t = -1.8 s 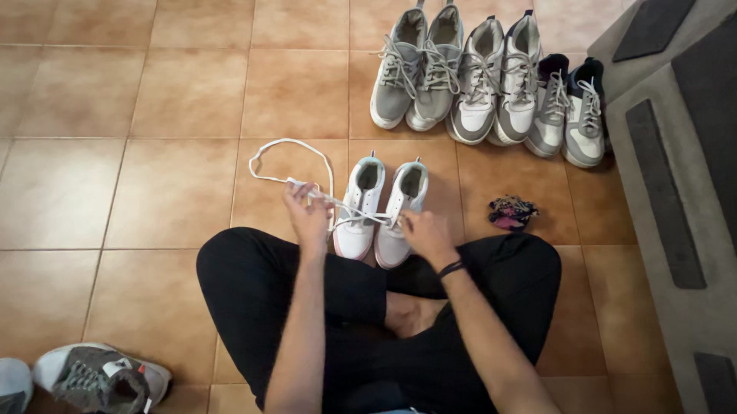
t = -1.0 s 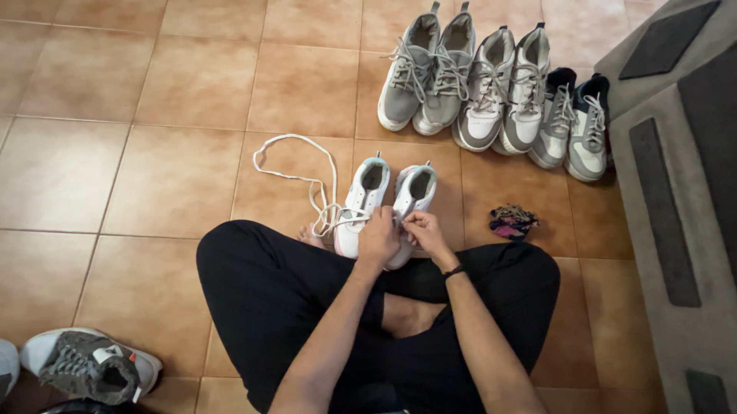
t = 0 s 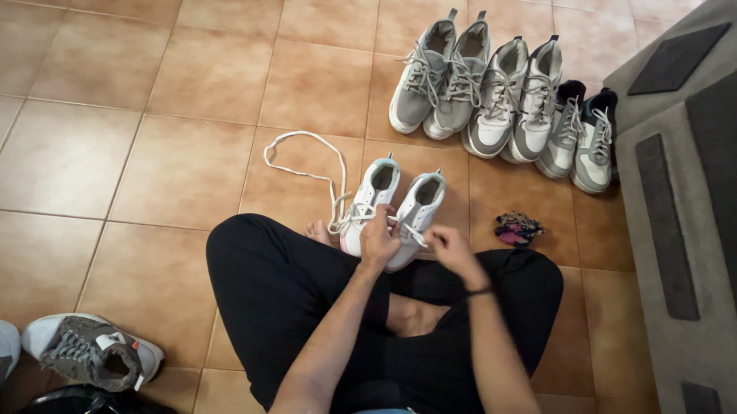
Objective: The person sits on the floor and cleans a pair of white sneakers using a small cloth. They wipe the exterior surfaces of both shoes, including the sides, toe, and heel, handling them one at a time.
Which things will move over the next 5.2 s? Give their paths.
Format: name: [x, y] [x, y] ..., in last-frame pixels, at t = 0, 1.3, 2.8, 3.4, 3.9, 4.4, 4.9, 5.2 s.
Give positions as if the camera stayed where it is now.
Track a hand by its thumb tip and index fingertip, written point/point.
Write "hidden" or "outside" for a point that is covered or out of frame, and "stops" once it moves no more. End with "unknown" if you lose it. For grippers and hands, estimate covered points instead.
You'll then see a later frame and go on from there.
white sneaker with pink sole: [415, 219] [415, 218] [426, 213] [428, 214] [428, 213] [411, 231] [412, 234] [414, 219]
white shoelace: [394, 222] [408, 229] [418, 229] [489, 225] [519, 221] [392, 198] [337, 218] [213, 251]
left hand: [397, 226]/[391, 210] [398, 227]/[392, 214] [418, 248]/[396, 228] [418, 248]/[402, 230] [423, 247]/[413, 230] [397, 227]/[397, 230] [333, 209]/[339, 208] [224, 294]/[222, 265]
right hand: [428, 239]/[426, 238] [418, 234]/[413, 217] [433, 230]/[429, 232] [549, 229]/[550, 237] [563, 172]/[571, 206] [413, 185]/[404, 167] [423, 229]/[426, 214] [424, 215]/[416, 198]

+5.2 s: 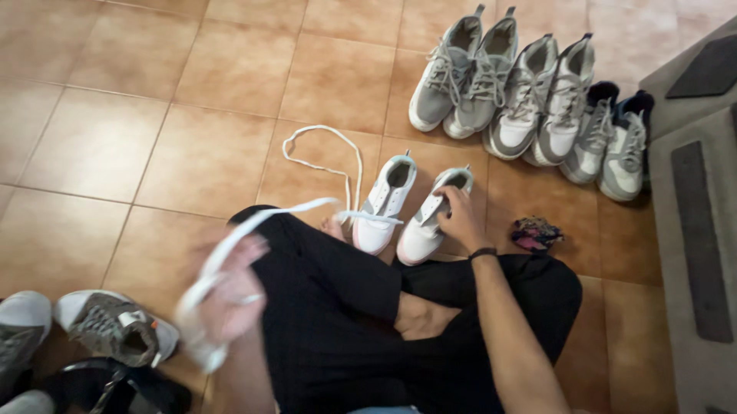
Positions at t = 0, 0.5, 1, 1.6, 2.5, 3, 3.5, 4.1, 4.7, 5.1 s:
white sneaker with pink sole: [433, 216] [420, 217] [424, 215] [415, 210] [417, 242] stops
white shoelace: [240, 235] [259, 222] [290, 150] [320, 168] [328, 175] [334, 173] [343, 171] [353, 187] stops
small navy and pink cloth: [536, 235] [536, 235] [536, 235] [536, 235] [513, 224] [498, 219] [350, 236] [391, 244] [381, 239] [377, 250]
left hand: [248, 276]/[247, 249] [282, 206]/[282, 187] [287, 171]/[289, 158] [292, 170]/[296, 161] [305, 186]/[307, 184] [337, 203]/[338, 197] [357, 230]/[355, 228] [363, 227]/[370, 227] [369, 232]/[378, 216] [371, 245]/[364, 243]
right hand: [443, 212]/[437, 194] [438, 251]/[432, 232] [435, 247]/[429, 234] [390, 257]/[384, 236] [502, 237]/[525, 216] [492, 217]/[495, 211] [362, 257]/[374, 203] [412, 216]/[401, 209] [430, 202]/[434, 184] [393, 246]/[395, 219]

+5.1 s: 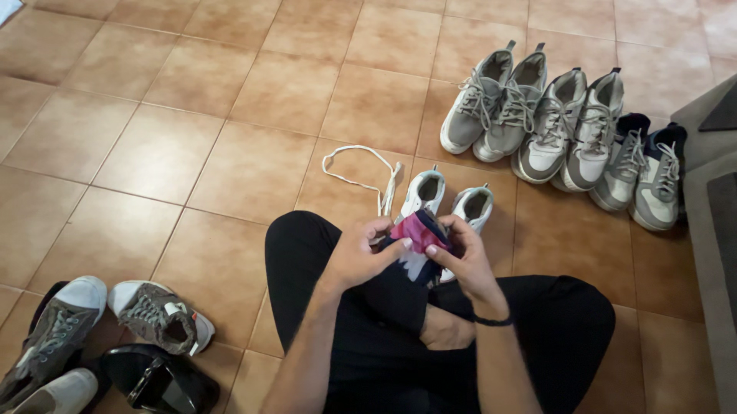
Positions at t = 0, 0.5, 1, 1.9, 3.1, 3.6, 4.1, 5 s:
white shoelace: [389, 193] [391, 195] [390, 189] [391, 199] [392, 193] [388, 197] [378, 206] [384, 199]
small navy and pink cloth: [419, 241] [423, 258] [429, 249] [424, 261] [431, 247] [422, 257] [447, 224] [402, 244]
left hand: [409, 246]/[401, 245] [413, 246]/[411, 244] [401, 220]/[404, 236] [415, 246]/[412, 244] [398, 227]/[407, 234] [412, 237]/[412, 231] [368, 223]/[370, 213] [380, 230]/[382, 226]
right hand: [428, 251]/[430, 226] [448, 234]/[428, 229] [452, 232]/[446, 226] [448, 243]/[437, 234] [447, 244]/[448, 225] [440, 256]/[432, 227] [456, 217]/[453, 208] [407, 253]/[410, 252]

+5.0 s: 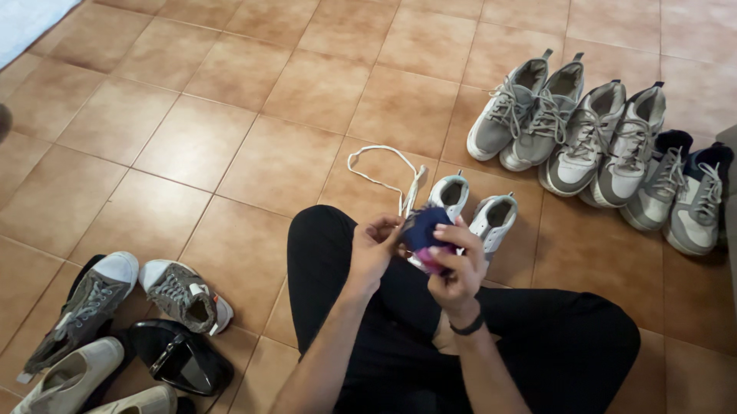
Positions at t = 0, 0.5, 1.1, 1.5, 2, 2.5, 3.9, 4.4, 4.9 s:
white shoelace: [411, 195] [411, 191] [416, 190] [412, 187] [408, 194] [407, 191] [337, 215] [397, 231] [157, 229]
small navy and pink cloth: [428, 238] [423, 238] [434, 239] [416, 251] [435, 243] [428, 250] [532, 225] [680, 267] [697, 278]
left hand: [405, 226]/[407, 222] [409, 232]/[412, 223] [418, 221]/[418, 206] [425, 235]/[424, 209] [427, 255]/[426, 223] [416, 243]/[409, 231] [157, 210]/[157, 217] [141, 206]/[143, 211] [230, 174]/[231, 180]
right hand: [431, 250]/[434, 249] [426, 243]/[432, 221] [449, 241]/[442, 216] [422, 255]/[427, 223] [426, 244]/[429, 226] [423, 250]/[422, 242] [534, 223]/[530, 211] [678, 259]/[682, 253] [667, 261]/[673, 258]

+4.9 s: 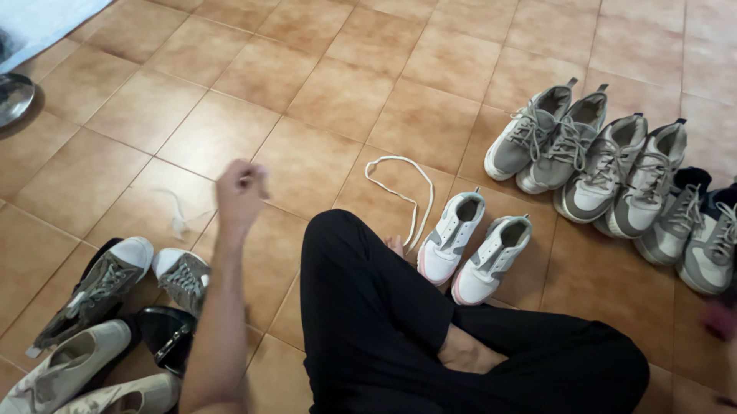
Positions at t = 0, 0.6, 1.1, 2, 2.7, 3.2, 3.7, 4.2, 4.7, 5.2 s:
white shoelace: [190, 215] [537, 228] [476, 234] [477, 242] [244, 179] [542, 240] [503, 229] [487, 220] [460, 224] [400, 167]
small navy and pink cloth: [720, 316] [436, 247] [469, 257] [712, 336] [719, 335] [458, 250] [499, 251] [693, 297] [727, 345] [433, 189]
left hand: [263, 169]/[264, 174] [448, 230]/[446, 222] [389, 206]/[387, 211] [257, 159]/[257, 166] [330, 164]/[326, 168] [479, 231]/[471, 225] [402, 191]/[399, 195] [248, 144]/[250, 153] [193, 131]/[199, 140] [394, 167]/[402, 165]
right hand: [689, 296]/[695, 294] [435, 252]/[450, 210] [478, 254]/[474, 240] [714, 329]/[720, 320] [713, 316]/[718, 311] [468, 242]/[472, 218] [513, 244]/[509, 230] [713, 301]/[714, 294] outside [448, 187]/[448, 174]

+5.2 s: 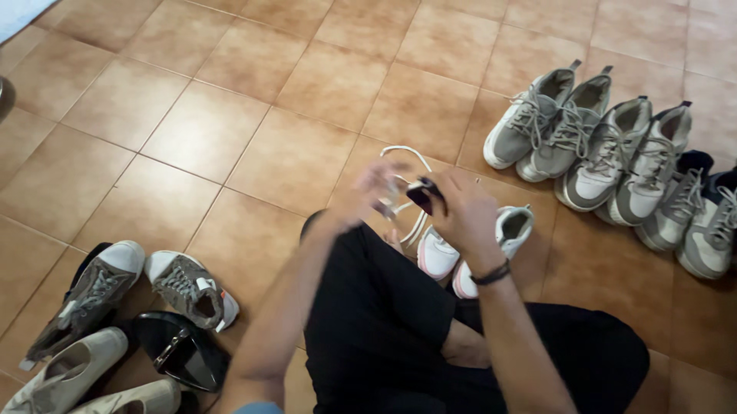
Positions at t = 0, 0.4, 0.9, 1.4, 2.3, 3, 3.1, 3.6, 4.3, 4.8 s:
white shoelace: [394, 205] [325, 183] [323, 185] [340, 203] stops
white shoelace: [408, 161] [408, 161] [408, 161] [420, 174] [546, 272] [504, 261] [503, 261] [507, 300] [470, 263] [294, 204]
small navy and pink cloth: [423, 197] [465, 200] [524, 288] [509, 286] [431, 264] [440, 269] [440, 269] [448, 282] [675, 332] [706, 381]
left hand: [381, 173]/[389, 170] [314, 138]/[318, 145] [363, 206]/[361, 202] [392, 235]/[393, 229] [427, 254]/[430, 232] [443, 258]/[443, 252] [443, 260]/[442, 252] [390, 213]/[395, 211] [191, 152]/[191, 155] [188, 151]/[187, 153]
right hand: [437, 194]/[437, 181] [468, 194]/[472, 186] [525, 277]/[531, 270] [511, 276]/[519, 270] [433, 260]/[432, 241] [444, 266]/[444, 238] [437, 268]/[438, 240] [445, 282]/[443, 271] [663, 324]/[668, 314] [702, 353]/[718, 360]

